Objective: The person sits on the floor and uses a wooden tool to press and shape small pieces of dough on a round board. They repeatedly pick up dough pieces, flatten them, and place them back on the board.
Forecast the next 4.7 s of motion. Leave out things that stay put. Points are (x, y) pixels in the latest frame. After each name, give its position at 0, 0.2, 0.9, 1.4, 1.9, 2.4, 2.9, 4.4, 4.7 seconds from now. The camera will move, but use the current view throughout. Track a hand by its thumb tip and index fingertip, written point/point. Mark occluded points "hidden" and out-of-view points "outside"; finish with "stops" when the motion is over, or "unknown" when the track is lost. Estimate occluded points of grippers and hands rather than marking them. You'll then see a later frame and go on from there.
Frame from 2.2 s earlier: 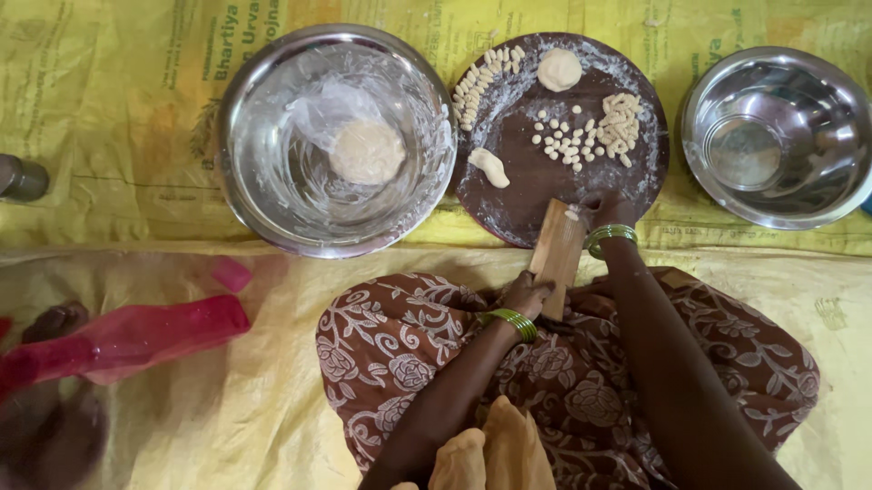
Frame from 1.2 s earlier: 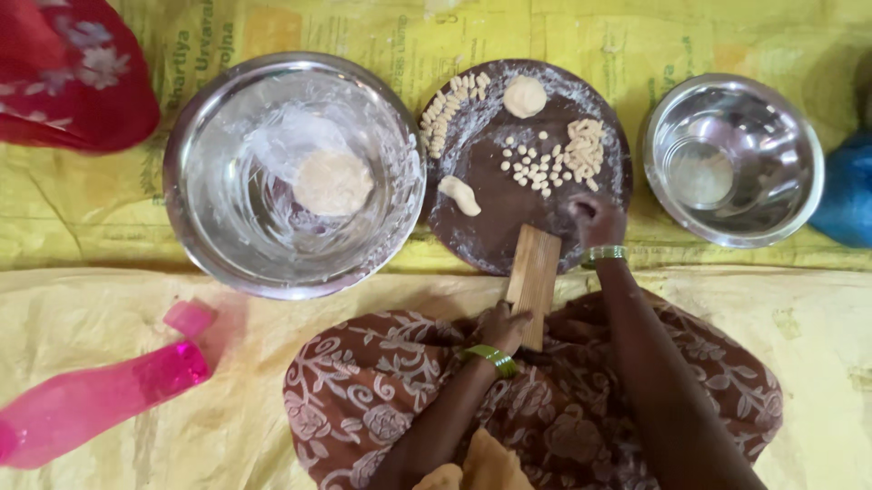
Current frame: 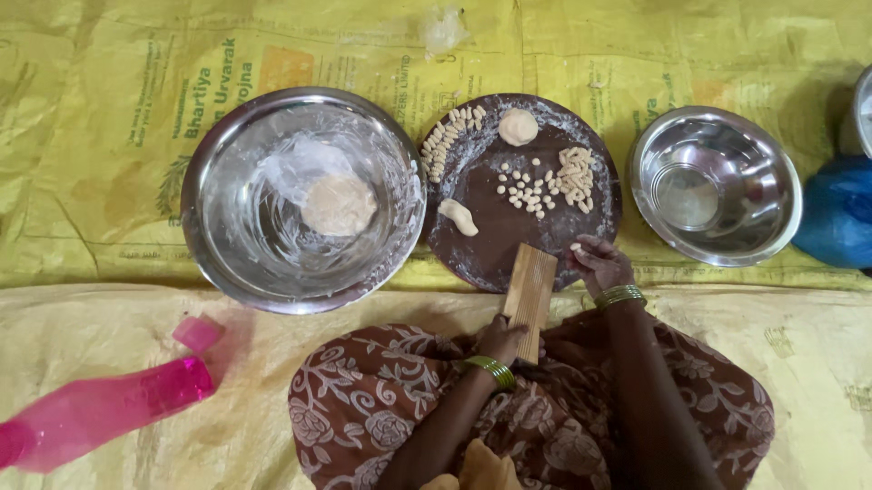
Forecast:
small dough piece: (575, 246) (566, 253) (538, 287) (537, 278) (541, 266) (542, 265) (589, 213) hidden hidden
right hand: (580, 251)/(580, 239) (573, 258)/(570, 247) (532, 283)/(539, 279) (535, 276)/(549, 271) (541, 262)/(551, 258) (545, 264)/(547, 257) (589, 211)/(590, 210) (542, 281)/(545, 280) (537, 282)/(545, 279)

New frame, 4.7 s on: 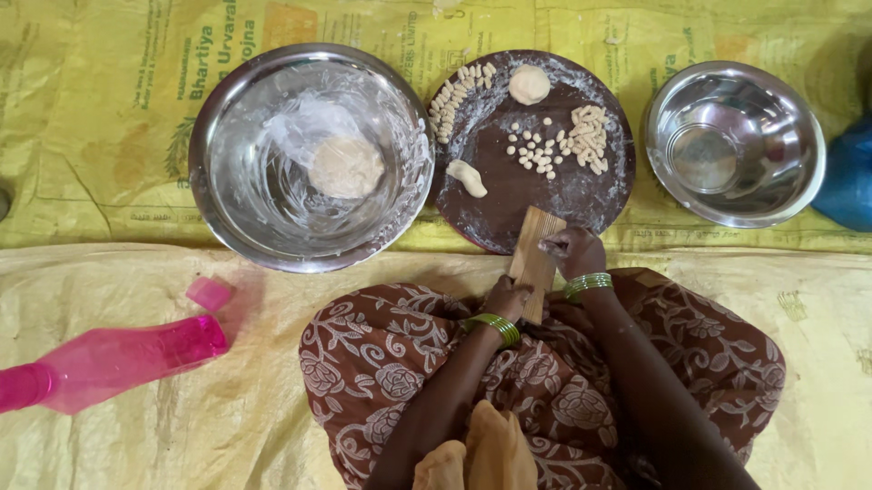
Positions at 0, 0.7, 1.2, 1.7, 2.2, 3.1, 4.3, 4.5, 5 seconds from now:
ridged wooden paddle: (531, 264) (532, 261) (536, 265) (534, 267) (532, 272) (536, 275) (537, 286) stops
small dough piece: (545, 245) (545, 234) (550, 228) (547, 228) (548, 234) (578, 220) (614, 219) (619, 224) (568, 186)
left hand: (532, 287)/(520, 286) (531, 287)/(523, 284) (534, 289)/(522, 286) (532, 290)/(526, 285) (534, 295)/(526, 289) (538, 301)/(539, 293) (532, 309)/(524, 307) stops
right hand: (542, 244)/(551, 241) (543, 232)/(556, 222) (549, 221)/(558, 216) (557, 219)/(567, 224) (552, 235)/(552, 226) (575, 214)/(580, 209) (613, 217)/(615, 213) (619, 218)/(610, 226) (562, 201)/(569, 189)

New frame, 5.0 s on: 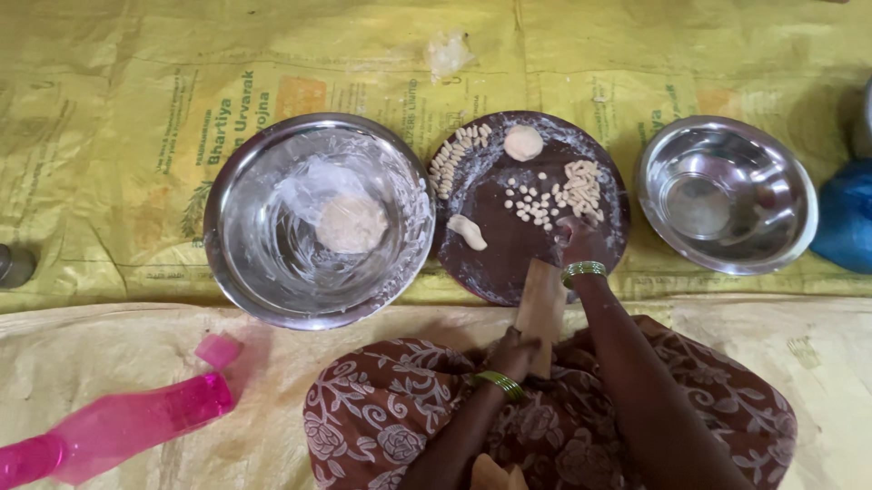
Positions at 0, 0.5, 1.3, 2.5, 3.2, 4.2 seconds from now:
small dough piece: hidden (561, 248) (546, 289) (544, 268) (560, 256) (564, 188)
left hand: (539, 341)/(529, 339) (535, 334)/(525, 330) (535, 334)/(524, 330) (535, 326)/(521, 320) (537, 335)/(542, 328) (536, 332)/(527, 327)
right hand: (557, 237)/(563, 226) (562, 247)/(561, 242) (542, 286)/(548, 282) (543, 264)/(552, 247) (553, 246)/(562, 240) (572, 196)/(564, 193)

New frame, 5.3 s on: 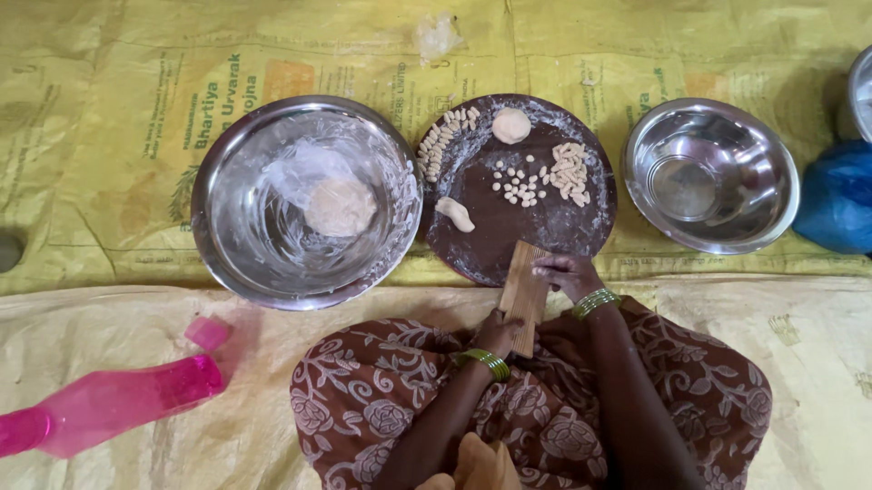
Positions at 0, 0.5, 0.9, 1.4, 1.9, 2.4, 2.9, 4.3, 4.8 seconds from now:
small dough piece: (537, 271) (534, 278) (534, 270) (537, 259) (540, 259) (562, 217) (556, 172) hidden hidden
right hand: (541, 268)/(538, 264) (530, 277)/(535, 273) (530, 268)/(540, 261) (536, 255)/(544, 251) (545, 247)/(551, 244) (561, 213)/(561, 212) (566, 184)/(558, 177) (546, 262)/(548, 256) (536, 272)/(541, 268)

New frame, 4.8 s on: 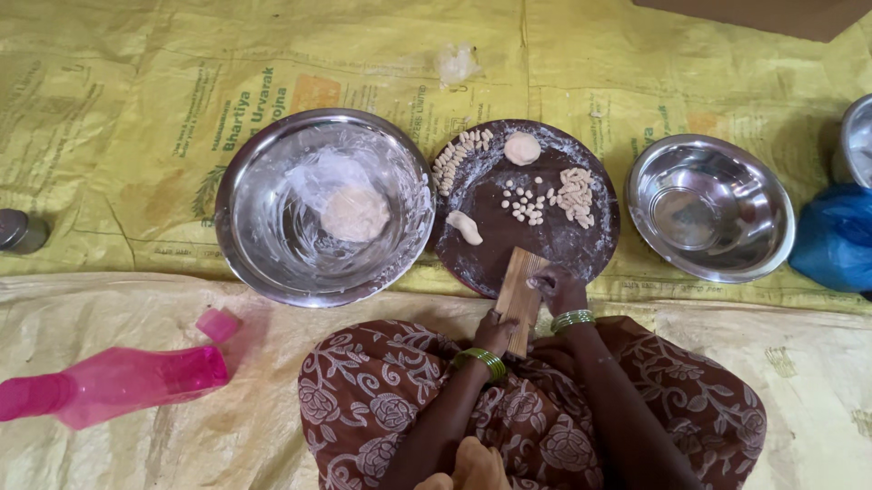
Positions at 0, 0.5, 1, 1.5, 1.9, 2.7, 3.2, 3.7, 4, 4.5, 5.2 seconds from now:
small dough piece: (531, 283) (533, 282) (529, 269) (532, 259) (529, 259) (583, 185) (596, 192) (610, 200) stops
small dough piece: hidden hidden hidden hidden hidden hidden hidden (553, 249) (535, 273) (530, 275) (534, 262)
right hand: (531, 282)/(536, 279) (527, 281)/(532, 280) (528, 263)/(536, 259) (535, 247)/(540, 246) (536, 263)/(535, 255) (589, 189)/(587, 185) (530, 168)/(532, 171) (548, 244)/(551, 240) (536, 275)/(535, 269) (528, 274)/(534, 270) (545, 253)/(546, 247)

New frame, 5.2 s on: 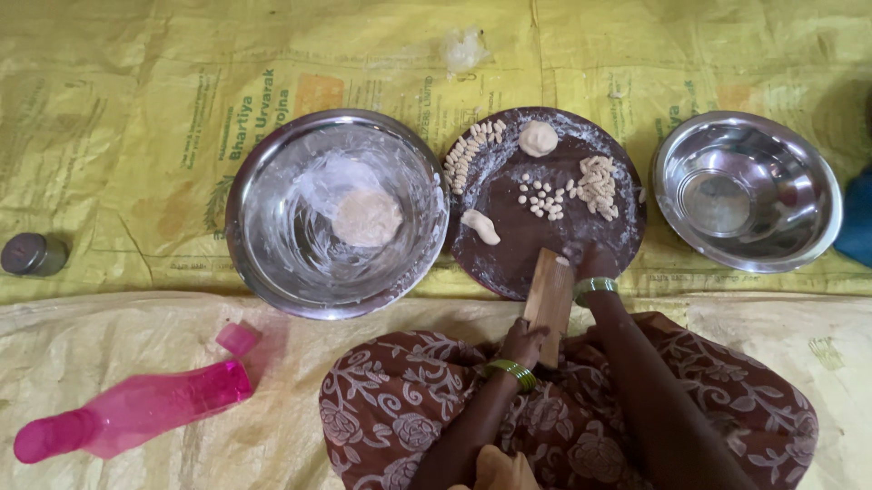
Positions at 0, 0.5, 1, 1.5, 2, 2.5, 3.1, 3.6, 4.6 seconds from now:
small dough piece: (642, 195) (638, 186) (635, 177) (631, 168) (604, 159) hidden hidden hidden hidden
small dough piece: (561, 261) (604, 184) hidden hidden hidden hidden hidden hidden hidden
small dough piece: hidden hidden hidden hidden hidden hidden (580, 254) (564, 293) (565, 277)
right hand: (573, 252)/(574, 245) (610, 190)/(605, 184) (627, 191)/(632, 181) (630, 181)/(631, 175) (608, 164)/(601, 154) (556, 179)/(556, 181) (585, 254)/(586, 249) (562, 291)/(565, 286) (563, 275)/(578, 268)

